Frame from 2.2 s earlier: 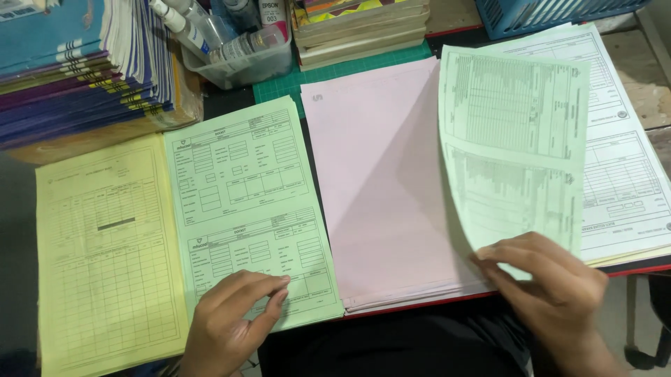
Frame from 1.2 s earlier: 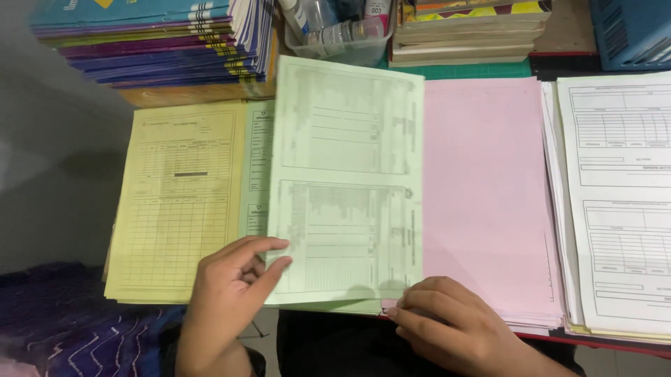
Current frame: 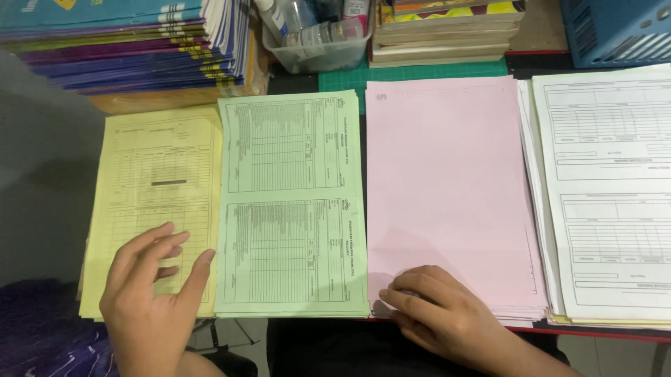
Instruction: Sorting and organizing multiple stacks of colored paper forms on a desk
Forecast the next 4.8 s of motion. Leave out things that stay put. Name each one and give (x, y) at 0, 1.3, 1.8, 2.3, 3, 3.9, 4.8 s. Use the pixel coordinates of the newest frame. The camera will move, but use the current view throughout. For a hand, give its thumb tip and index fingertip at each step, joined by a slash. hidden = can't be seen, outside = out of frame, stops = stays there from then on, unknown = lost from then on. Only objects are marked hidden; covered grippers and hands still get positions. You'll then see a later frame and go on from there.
white four-panel form: hidden hidden (531, 243) (498, 218) (456, 186) (467, 183) (467, 183)
left hand: (209, 254)/(187, 238) (318, 277)/(293, 289) (353, 298)/(342, 246) (350, 276)/(309, 217) (378, 324)/(372, 301) (405, 306)/(407, 289) (401, 311)/(403, 290)

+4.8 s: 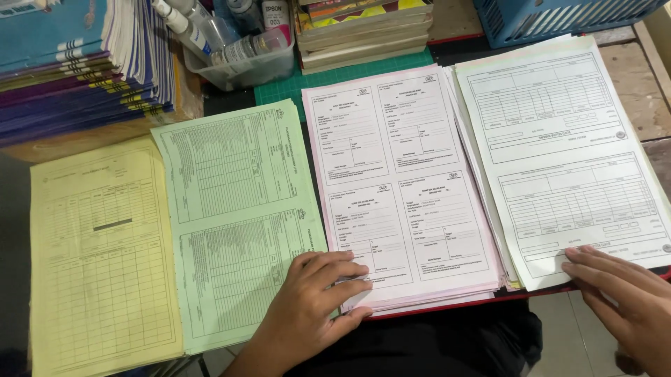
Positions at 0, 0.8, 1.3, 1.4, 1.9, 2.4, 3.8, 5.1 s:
white two-table form: (556, 159) (561, 167) (510, 175) (500, 176) (449, 184) (407, 199) (402, 184) (402, 184)
green checklist form: hidden (532, 87) (532, 87) (532, 87) (532, 87) (532, 87) (560, 160) hidden
left hand: (370, 310)/(369, 288) (373, 309)/(372, 287) (376, 309)/(369, 275) (368, 302)/(354, 281) (368, 312)/(337, 263) (379, 321)/(372, 269) (344, 298)/(361, 283) (343, 297)/(353, 280)
right hand: (582, 284)/(565, 259) (618, 281)/(607, 261) unknown

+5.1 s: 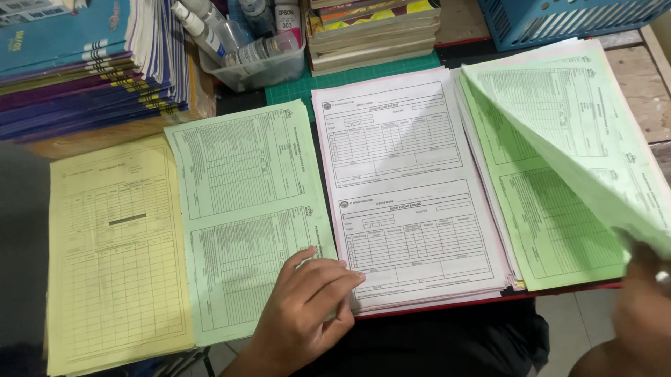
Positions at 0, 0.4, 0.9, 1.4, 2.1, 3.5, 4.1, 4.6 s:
green checklist form: hidden (350, 201) (250, 215) (256, 224) (258, 219) stops
green checklist form: (545, 215) (545, 215) (545, 215) (545, 215) (545, 215) (574, 169) (578, 163) (551, 162)
left hand: (350, 298)/(359, 280) (320, 283)/(331, 228) (228, 277)/(212, 248) (217, 271)/(192, 240) (210, 268)/(178, 233) (321, 346)/(319, 281) (319, 329)/(312, 276) (314, 305)/(309, 267)

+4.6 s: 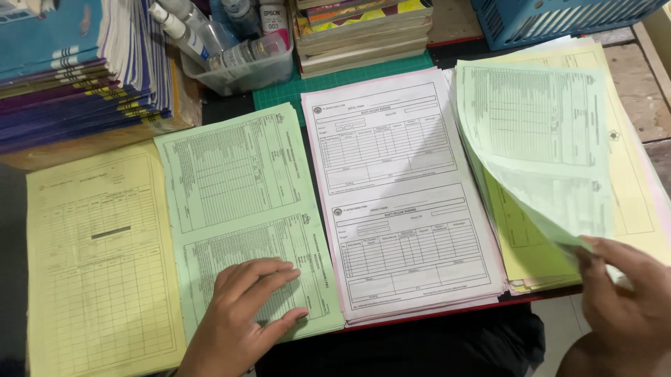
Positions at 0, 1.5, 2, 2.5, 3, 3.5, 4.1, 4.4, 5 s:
green checklist form: (540, 162) (254, 224) (248, 224) (250, 220) (242, 219) stops
yellow form with emblem: (627, 173) (627, 173) (627, 173) (627, 173) (627, 173) (627, 173) (549, 157) (455, 170) (252, 238)
left hand: (304, 314)/(298, 275) (207, 283)/(200, 274) (206, 289)/(193, 281) (216, 282)/(193, 268) (276, 323)/(261, 287) (296, 325)/(285, 292) (289, 314)/(286, 285) (284, 303)/(297, 253) (224, 279)/(218, 241)
right hand: (593, 255)/(598, 242) (351, 322)/(340, 294) (352, 318)/(340, 295) (353, 317)/(340, 296) (406, 334)/(410, 332) (558, 290)/(552, 264) (592, 276)/(589, 256) (439, 326)/(431, 304) (365, 343)/(355, 330)

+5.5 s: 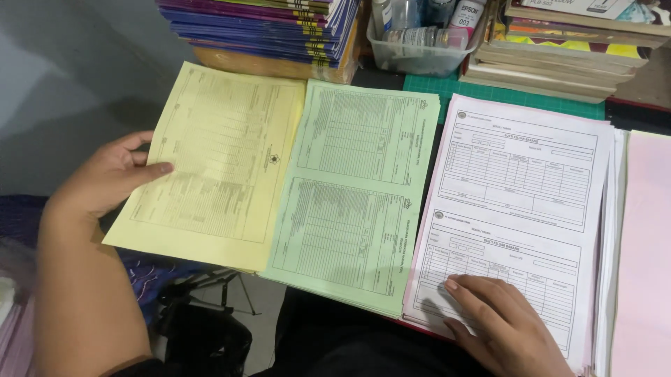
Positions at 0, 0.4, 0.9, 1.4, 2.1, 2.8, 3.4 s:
yellow form with emblem: (215, 165) (218, 167) (234, 166) stops
pink sheet: (646, 246) (646, 246) (646, 246) (646, 246) outside outside (484, 222)
left hand: (171, 169)/(178, 146) (177, 162)/(186, 140) (148, 129)/(134, 111) (355, 286)/(353, 277) (372, 287)/(372, 277) (381, 297)/(388, 274) (396, 289)/(411, 251)
right hand: (448, 323)/(449, 283) (450, 322)/(451, 283) (455, 332)/(455, 319) outside outside (598, 364)/(606, 355) (445, 344)/(435, 325)

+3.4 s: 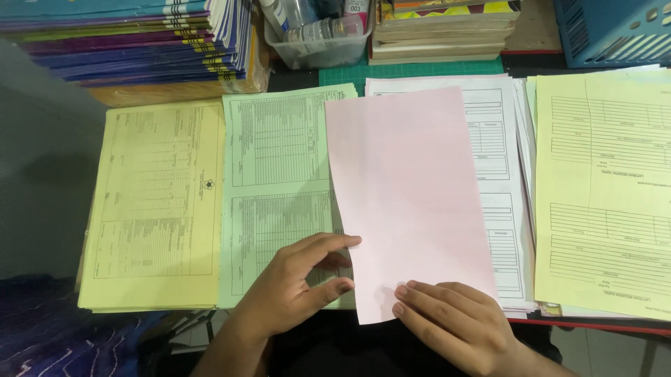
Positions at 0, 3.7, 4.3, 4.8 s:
white four-panel form: hidden (347, 134) (233, 181) (270, 213)
white two-table form: (498, 186) (355, 134) (242, 181) (276, 213)
pink sheet: (409, 199) (642, 221) (456, 202) (444, 186)
left hand: (351, 285)/(361, 242) (283, 224)/(256, 190) (210, 268)/(184, 256) (231, 288)/(225, 285)
right hand: (408, 324)/(397, 308) (514, 308)/(536, 302) (455, 298)/(429, 279) (442, 289)/(419, 274)

